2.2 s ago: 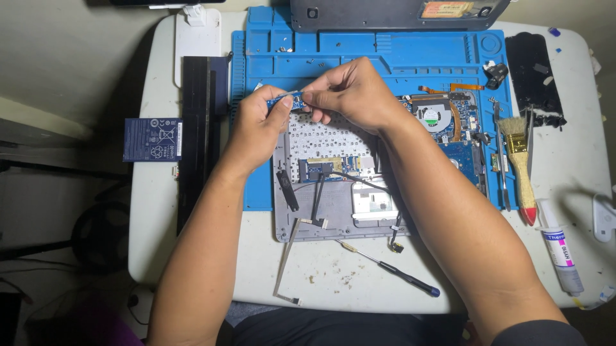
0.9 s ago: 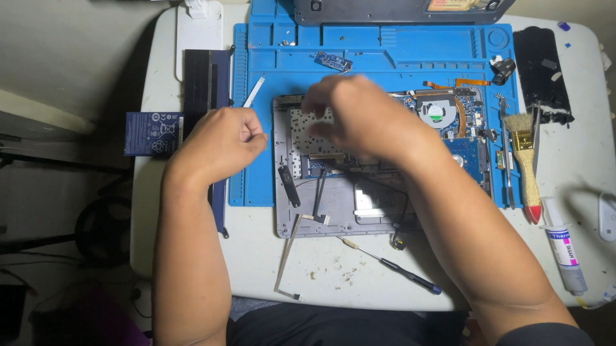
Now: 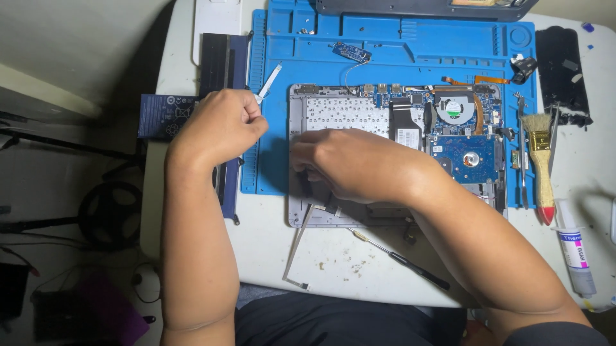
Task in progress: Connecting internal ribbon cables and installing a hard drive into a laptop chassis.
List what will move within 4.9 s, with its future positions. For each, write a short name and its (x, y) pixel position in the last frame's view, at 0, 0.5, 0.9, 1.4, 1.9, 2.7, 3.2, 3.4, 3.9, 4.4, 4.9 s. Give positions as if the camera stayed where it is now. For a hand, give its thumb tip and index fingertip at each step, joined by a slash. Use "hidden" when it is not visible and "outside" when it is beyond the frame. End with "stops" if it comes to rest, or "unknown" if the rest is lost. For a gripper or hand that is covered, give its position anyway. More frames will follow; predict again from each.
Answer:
blue laptop hard drive: (465, 160) (465, 160) (465, 160) (465, 160) (465, 160) (465, 160) (465, 160) (465, 160) (465, 160) (452, 166) (440, 148)
short white ribbon cable: (269, 84) (267, 83) (282, 88) stops
left hand: (255, 123)/(257, 132) (270, 99)/(251, 84) (202, 53)/(204, 67) (243, 120)/(197, 97) (239, 111)/(196, 87) (322, 167)/(324, 145) (320, 173)/(325, 149) (324, 172)/(330, 148) (351, 153)/(359, 131) (407, 185)/(408, 142) (325, 131)/(332, 118)
right hand: (311, 180)/(302, 172) (422, 70)/(403, 65) (428, 72)/(415, 59) (437, 73)/(420, 59) (485, 48)/(480, 43) (542, 32)/(530, 24) (520, 44)/(516, 27) (523, 46)/(519, 29) (497, 103)/(488, 82) (453, 197)/(449, 136) (426, 182)/(437, 113)

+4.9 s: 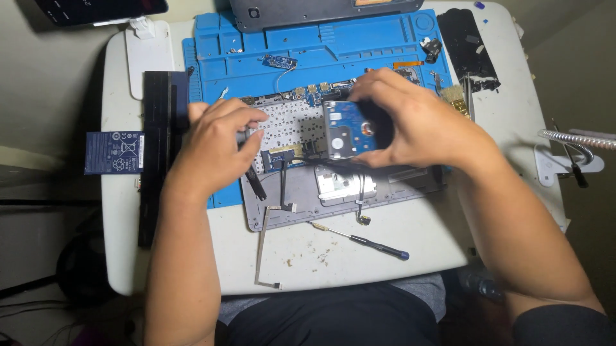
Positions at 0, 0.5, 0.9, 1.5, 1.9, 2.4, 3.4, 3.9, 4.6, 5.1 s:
blue laptop hard drive: (360, 130) (279, 124) (270, 128) (274, 128) (238, 124) (244, 131) (325, 235) (169, 172) (172, 181) (169, 180)
long black and grey display cable: (285, 164) (311, 163) (315, 176) (305, 170) stops
left hand: (263, 135)/(268, 123) (295, 188)/(275, 186) (309, 199)/(298, 190) (278, 161)/(262, 104) (240, 157)/(216, 106) (246, 161)/(227, 109) (320, 265)/(304, 210) (187, 195)/(137, 173) (190, 205)/(143, 186) (229, 209)/(208, 195)
right hand: (358, 162)/(351, 100) (281, 153)/(278, 104) (274, 159)/(265, 102) (282, 157)/(268, 103) (304, 75)/(297, 54) (318, 92)/(294, 84) (349, 43)/(338, 29) outside (507, 99)/(481, 63) (374, 231)/(387, 230)

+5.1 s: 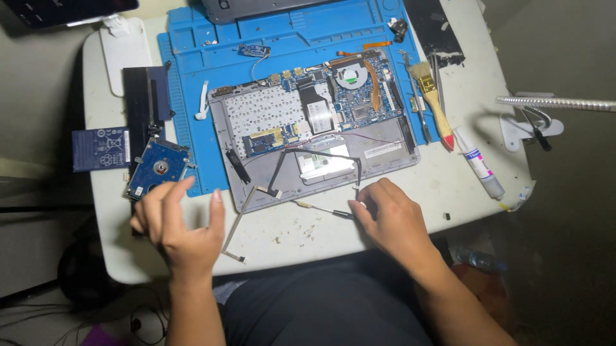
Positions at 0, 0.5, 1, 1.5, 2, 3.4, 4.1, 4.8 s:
long black and grey display cable: (285, 152) (278, 148) (248, 141) (265, 101) (247, 123) (204, 164) (219, 163) (230, 165)
left hand: (213, 192)/(191, 180) (273, 195)/(257, 181) (233, 187)/(234, 190) (243, 209)/(244, 214) (198, 183)/(196, 191) (192, 69)/(202, 74) (195, 69)/(198, 67) (217, 78)/(198, 43)
right hand: (353, 205)/(365, 203) (363, 183)/(363, 176) (373, 148)/(370, 141) (316, 96)/(309, 86) (286, 87)/(275, 81) (236, 68)/(234, 62) (240, 80)/(240, 77) (248, 72)/(243, 75)

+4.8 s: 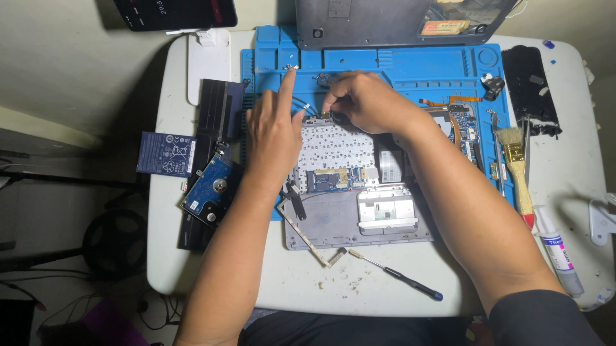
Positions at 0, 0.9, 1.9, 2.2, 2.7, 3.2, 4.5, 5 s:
small blue circuit board: (326, 80) (326, 80) (326, 80) (326, 80) (326, 80) (351, 65) stops
long black and grey display cable: (286, 192) (282, 197) (281, 194) (282, 190) (270, 177) (272, 172) (310, 236) (308, 235)
left hand: (300, 110)/(292, 74) (303, 111)/(304, 108) (319, 116)/(313, 119) (320, 119)/(322, 119) (306, 116)/(305, 121) (321, 112)/(322, 115) (337, 128)/(336, 126) (325, 122)/(325, 120)
right hand: (332, 108)/(325, 110) (327, 112)/(321, 113) (326, 112)/(325, 112) (336, 101)/(335, 104) (337, 119)/(337, 115) (341, 110)/(344, 111) (342, 117)/(337, 116) (336, 111)/(337, 112)

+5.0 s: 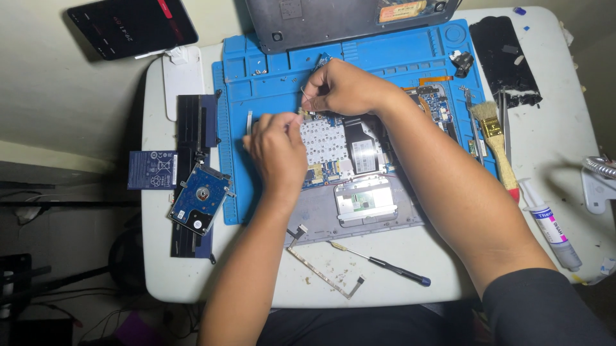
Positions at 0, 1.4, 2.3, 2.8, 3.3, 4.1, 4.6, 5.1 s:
small blue circuit board: (321, 63) (316, 68) (314, 70) (282, 103) (281, 105) (276, 108) (267, 107) (268, 112)
long black and grey display cable: (292, 233) (255, 194) (282, 223) (257, 211) (255, 184) stops
left hand: (296, 121)/(296, 119) (307, 130)/(301, 115) (296, 133)/(298, 117) (261, 123)/(271, 94) (275, 119)/(285, 105) (282, 115)/(274, 83) (251, 110)/(242, 98) (268, 111)/(265, 113)
right hand: (305, 109)/(306, 110) (309, 114)/(308, 111) (304, 111)/(294, 105) (299, 116)/(286, 115) (293, 118)/(287, 116) (296, 118)/(285, 118) (287, 102)/(277, 92) (274, 100)/(268, 95)

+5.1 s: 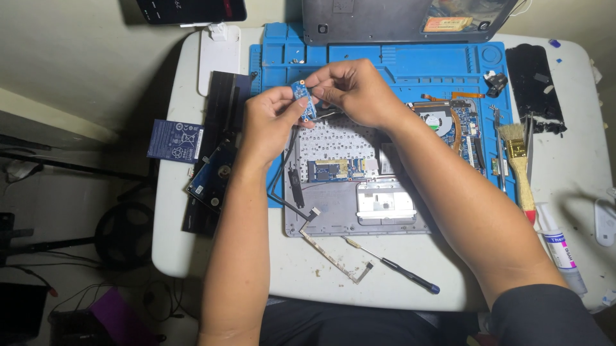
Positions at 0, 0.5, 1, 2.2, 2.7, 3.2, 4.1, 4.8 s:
small blue circuit board: (304, 101) (279, 106) (316, 103) (317, 108) (317, 108) (317, 107) (318, 105) (308, 109)
short white ribbon cable: (281, 120) (281, 120) hidden hidden hidden hidden (276, 120) (299, 108)
left hand: (305, 99)/(302, 101) (278, 104)/(271, 105) (313, 98)/(300, 95) (309, 95)/(300, 108) (301, 101)/(301, 101) (298, 117)/(301, 105) (267, 110)/(279, 97) (291, 103)/(293, 100)
right hand: (313, 90)/(307, 84) (311, 108)/(305, 98) (328, 98)/(321, 92) (328, 100)/(325, 99) (332, 96)/(327, 98) (330, 95)/(327, 98) (332, 92)/(326, 95) (318, 100)/(314, 97)

